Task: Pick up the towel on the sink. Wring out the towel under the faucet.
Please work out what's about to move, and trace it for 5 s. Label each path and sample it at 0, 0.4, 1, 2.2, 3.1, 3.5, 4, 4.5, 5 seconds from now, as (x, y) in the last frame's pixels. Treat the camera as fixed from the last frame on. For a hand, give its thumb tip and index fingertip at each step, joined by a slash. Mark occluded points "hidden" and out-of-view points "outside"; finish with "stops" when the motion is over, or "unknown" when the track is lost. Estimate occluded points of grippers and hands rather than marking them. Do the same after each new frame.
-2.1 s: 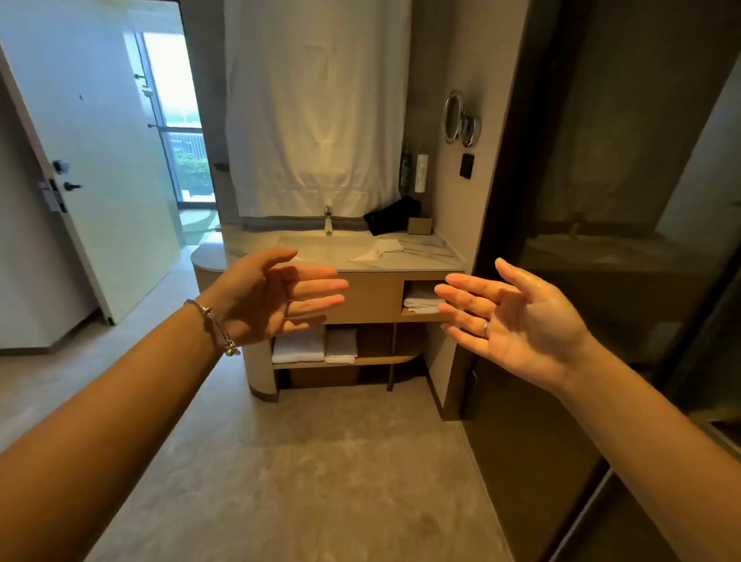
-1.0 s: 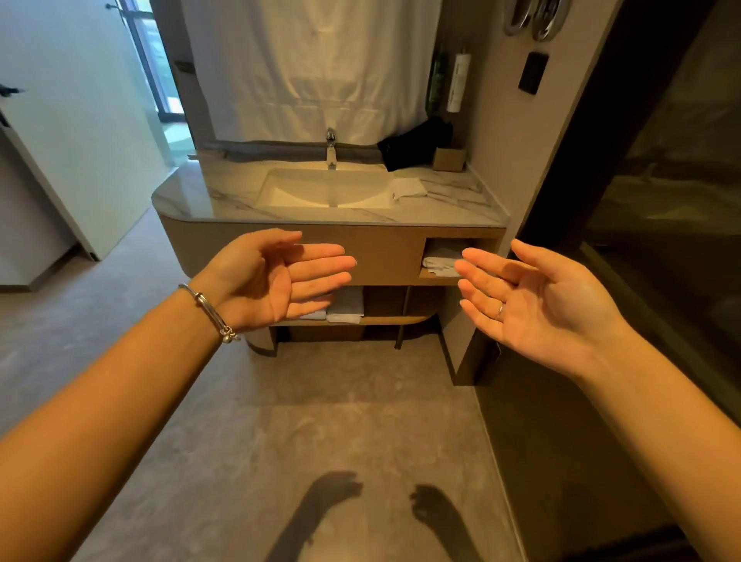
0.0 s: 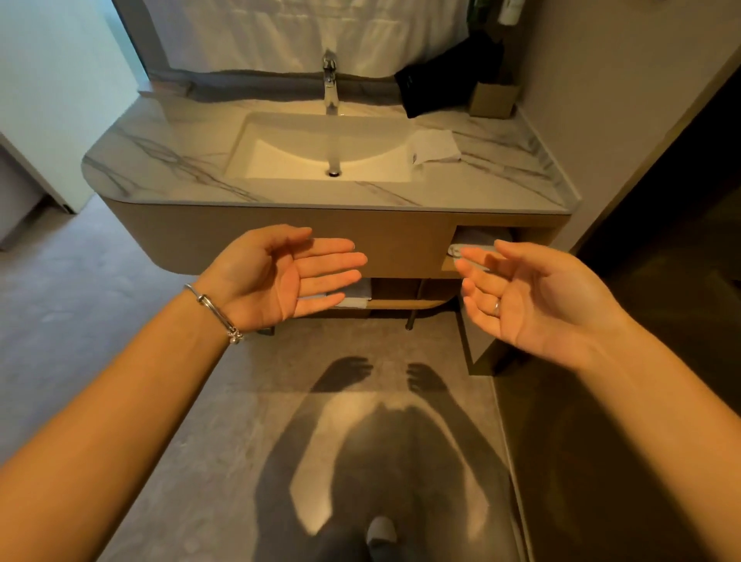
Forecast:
small white towel: (434, 146) (434, 146) (434, 146) (434, 146) (432, 148) (410, 106) (365, 105) (367, 70) (362, 71)
left hand: (314, 236)/(354, 248) (317, 163)/(345, 174) (342, 108)/(365, 114) (373, 89)/(381, 89) (380, 105)/(386, 101) (383, 81)/(382, 79) (356, 88)/(363, 86) (349, 54)/(358, 37) (336, 52)/(340, 46)
right hand: (488, 244)/(453, 245) (447, 177)/(427, 179) (448, 105)/(433, 112) (434, 87)/(433, 92) (440, 139)/(440, 137) (405, 95)/(402, 91) (379, 87)/(373, 88) (390, 55)/(371, 64) (382, 58)/(376, 46)

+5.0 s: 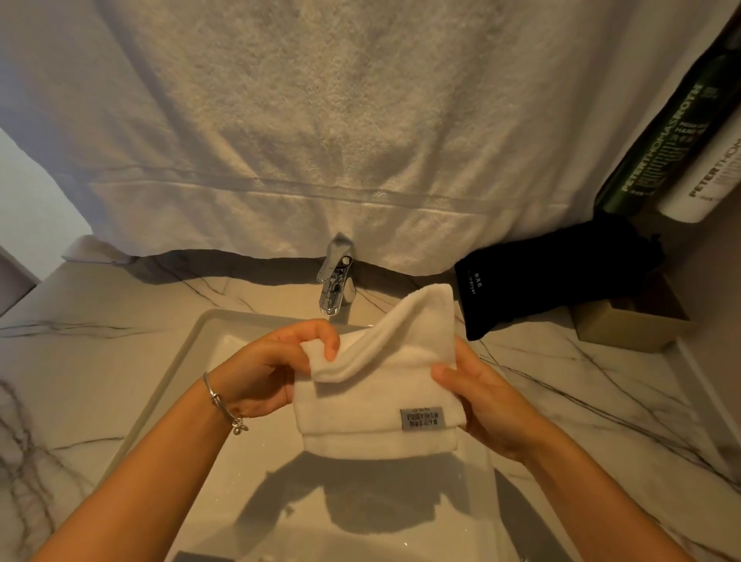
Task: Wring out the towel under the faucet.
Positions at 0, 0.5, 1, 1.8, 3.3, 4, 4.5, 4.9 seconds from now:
small white towel: (382, 382) (376, 392) (376, 381) (397, 406) (385, 376) (389, 363) (391, 365) (388, 352)
left hand: (320, 364)/(331, 352) (333, 414)/(352, 361) (329, 372)/(359, 372) (362, 403)/(380, 378) (367, 369)/(373, 344) (373, 401)/(384, 364) (392, 412)/(396, 400) (361, 352)/(368, 337)
right hand: (431, 364)/(419, 327) (429, 361)/(432, 372) (420, 387)/(408, 356) (396, 428)/(394, 425) (387, 408)/(379, 398) (414, 355)/(410, 328) (391, 330)/(387, 315) (393, 369)/(391, 356)

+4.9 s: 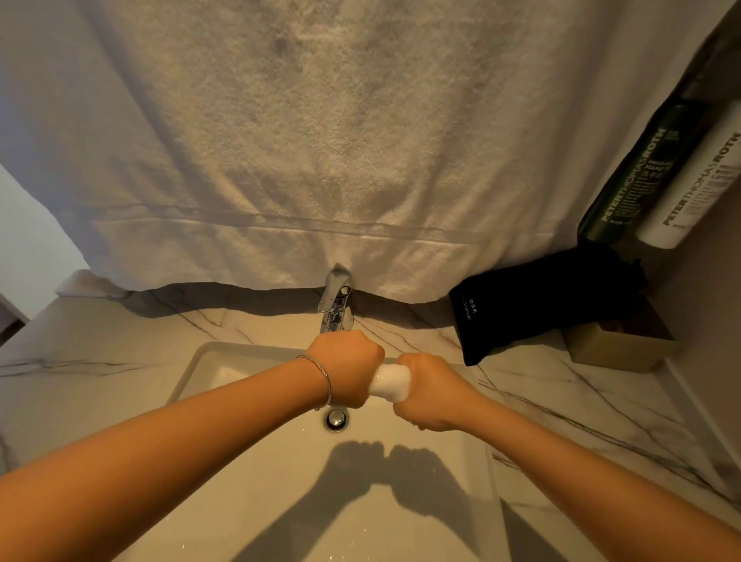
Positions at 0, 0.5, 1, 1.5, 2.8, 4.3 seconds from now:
small white towel: (390, 381) (387, 393) (397, 361) (411, 390) (398, 347) (407, 332)
left hand: (364, 382)/(370, 367) (374, 370)/(382, 349) (385, 388)/(388, 348) (423, 450)/(412, 437) (376, 335)/(379, 310) (377, 322)/(371, 309)
right hand: (397, 399)/(394, 385) (367, 435)/(383, 425) (413, 370)/(412, 355) (411, 361)/(387, 336) (383, 398)/(392, 382) (400, 390)/(404, 371)

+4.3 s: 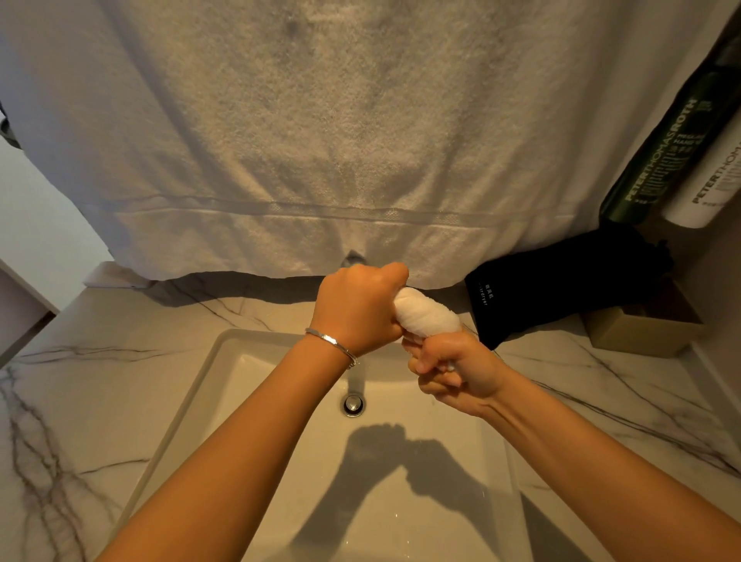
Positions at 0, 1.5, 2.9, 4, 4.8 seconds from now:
small white towel: (424, 315) (433, 318) (400, 365) (401, 379) (418, 348)
left hand: (394, 306)/(388, 292) (403, 314)/(396, 299) (373, 360)/(375, 346) (385, 398)/(376, 363) (400, 346)/(395, 300)
right hand: (417, 372)/(421, 353) (423, 381)/(393, 348) (402, 402)/(393, 379) (418, 388)/(413, 372) (448, 335)/(407, 344)

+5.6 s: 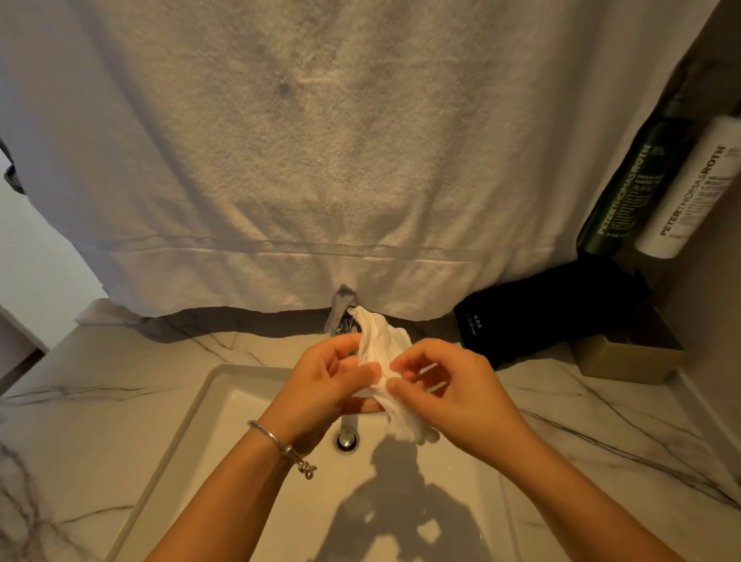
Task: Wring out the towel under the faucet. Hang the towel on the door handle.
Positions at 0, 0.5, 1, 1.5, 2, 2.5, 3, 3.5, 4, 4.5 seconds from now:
small white towel: (388, 371) (392, 401) (386, 421) (449, 443) (392, 372) (422, 257) (433, 374) outside hidden hidden
left hand: (380, 366)/(393, 341) (373, 394)/(374, 357) (334, 429)/(338, 402) (384, 422)/(376, 433) (348, 391)/(350, 390) (336, 270)/(336, 270) (380, 357)/(369, 355) (457, 331)/(450, 330) unknown
right hand: (385, 381)/(388, 369) (425, 376)/(415, 385) (435, 339)/(421, 339) (442, 351)/(455, 348) (479, 412)/(483, 430) (482, 271)/(478, 288) (521, 391)/(533, 406) outside unknown

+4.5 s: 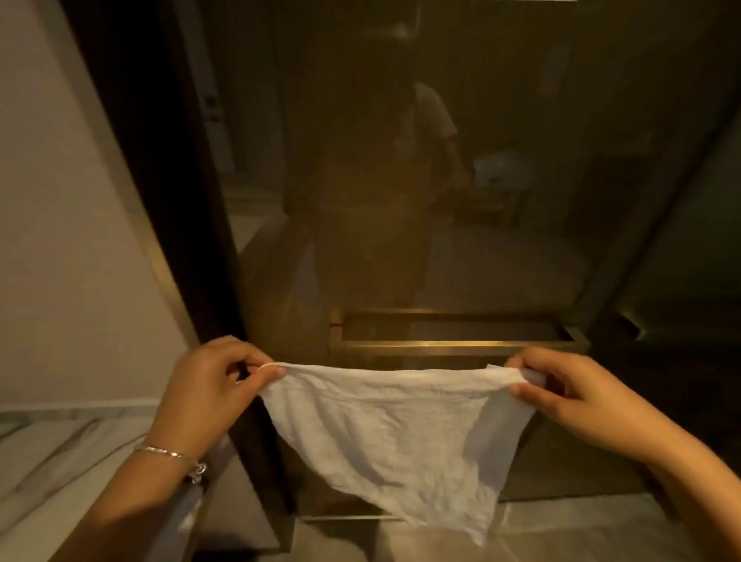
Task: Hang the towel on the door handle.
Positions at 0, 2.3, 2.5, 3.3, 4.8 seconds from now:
small white towel: (399, 438) (449, 371) (451, 376) stops
left hand: (282, 374)/(277, 373) (371, 388)/(358, 388) (360, 380)/(365, 370) (368, 402)/(371, 395) (372, 381)/(363, 377)
right hand: (504, 385)/(496, 385) (532, 355)/(527, 355) (527, 358)/(522, 356) (513, 391)/(512, 394) (510, 380)/(508, 379)

